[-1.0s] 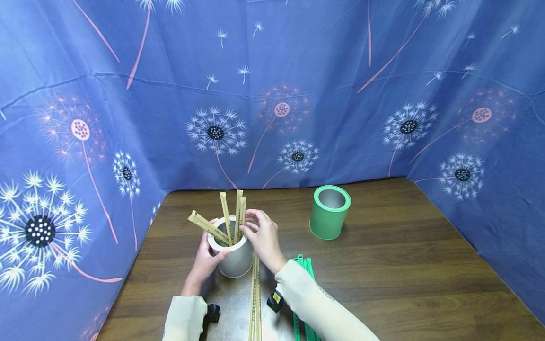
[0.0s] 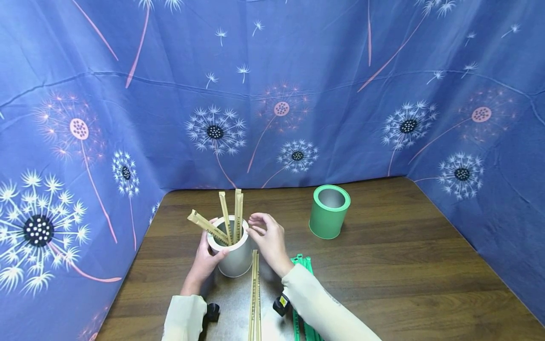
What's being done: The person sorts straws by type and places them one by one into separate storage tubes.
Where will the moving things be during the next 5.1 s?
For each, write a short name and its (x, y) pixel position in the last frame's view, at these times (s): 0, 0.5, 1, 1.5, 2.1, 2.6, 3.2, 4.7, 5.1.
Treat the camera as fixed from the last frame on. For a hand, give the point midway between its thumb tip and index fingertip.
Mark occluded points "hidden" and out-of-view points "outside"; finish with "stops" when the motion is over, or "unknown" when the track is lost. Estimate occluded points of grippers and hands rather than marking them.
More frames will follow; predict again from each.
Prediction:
tan paper-wrapped straw: (258, 297) (258, 297) (258, 297) (258, 297) (258, 297) (258, 297) (257, 298) (267, 283) (268, 277)
right hand: (253, 225) (264, 233) (266, 244) (266, 257) (265, 270) (260, 281) (260, 288) (267, 270) (267, 266)

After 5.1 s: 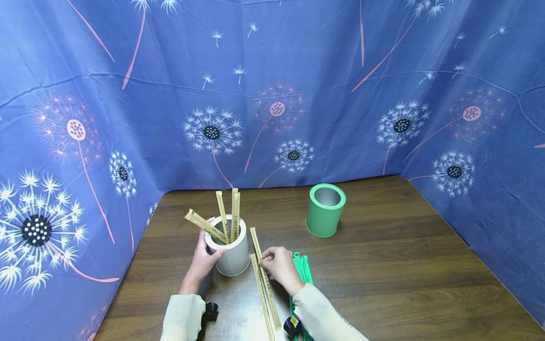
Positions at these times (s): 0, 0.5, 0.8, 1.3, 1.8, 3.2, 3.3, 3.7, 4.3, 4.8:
tan paper-wrapped straw: (265, 275) (266, 265) (266, 253) (267, 239) (269, 222) (266, 200) (263, 201) (253, 205) (242, 212) (237, 214)
right hand: (264, 265) (267, 253) (268, 243) (269, 231) (273, 218) (269, 202) (267, 203) (256, 207) (246, 214) (240, 221)

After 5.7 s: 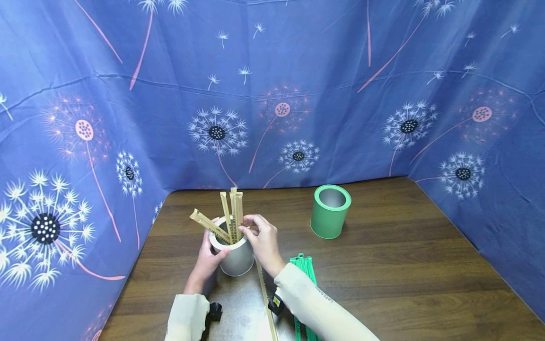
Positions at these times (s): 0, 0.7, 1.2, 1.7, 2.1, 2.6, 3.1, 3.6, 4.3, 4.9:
right hand: (244, 225) (250, 223) (253, 224) (260, 226) (267, 232) (270, 239) (270, 249) (268, 264) (268, 288) (269, 297)

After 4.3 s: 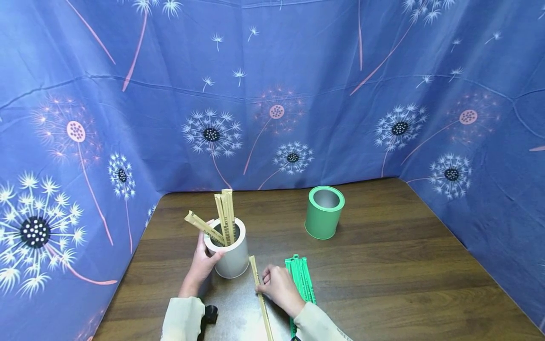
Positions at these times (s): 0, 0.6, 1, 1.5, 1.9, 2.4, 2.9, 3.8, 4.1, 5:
tan paper-wrapped straw: (262, 302) (262, 303) (262, 302) (266, 286) (267, 270) (268, 249) (270, 233) (267, 216) (267, 214) (274, 201)
right hand: (263, 289) (265, 299) (266, 297) (269, 278) (270, 264) (272, 246) (273, 234) (271, 219) (270, 216) (275, 204)

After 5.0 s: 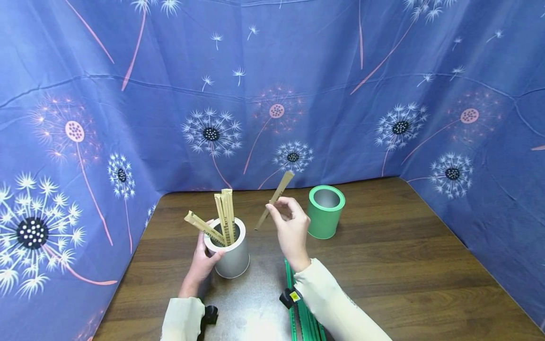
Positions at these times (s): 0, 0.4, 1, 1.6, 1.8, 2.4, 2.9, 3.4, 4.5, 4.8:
tan paper-wrapped straw: (273, 201) (268, 198) (250, 205) (240, 210) (239, 211) (234, 216) (232, 220) (233, 224) (233, 219) (233, 219)
right hand: (275, 204) (269, 202) (250, 208) (241, 216) (240, 218) (237, 226) (236, 228) (238, 228) (272, 221) (290, 217)

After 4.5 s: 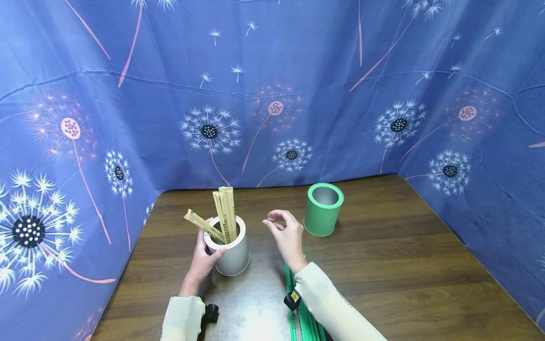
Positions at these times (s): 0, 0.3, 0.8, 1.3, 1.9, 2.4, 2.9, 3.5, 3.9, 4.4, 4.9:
left hand: (222, 235) (222, 235) (222, 236) (222, 235) (221, 236) (222, 236) (222, 235) (221, 235) (221, 235) (222, 235) (210, 235)
right hand: (271, 219) (289, 214) (302, 213) (311, 215) (326, 208) (335, 201) stops

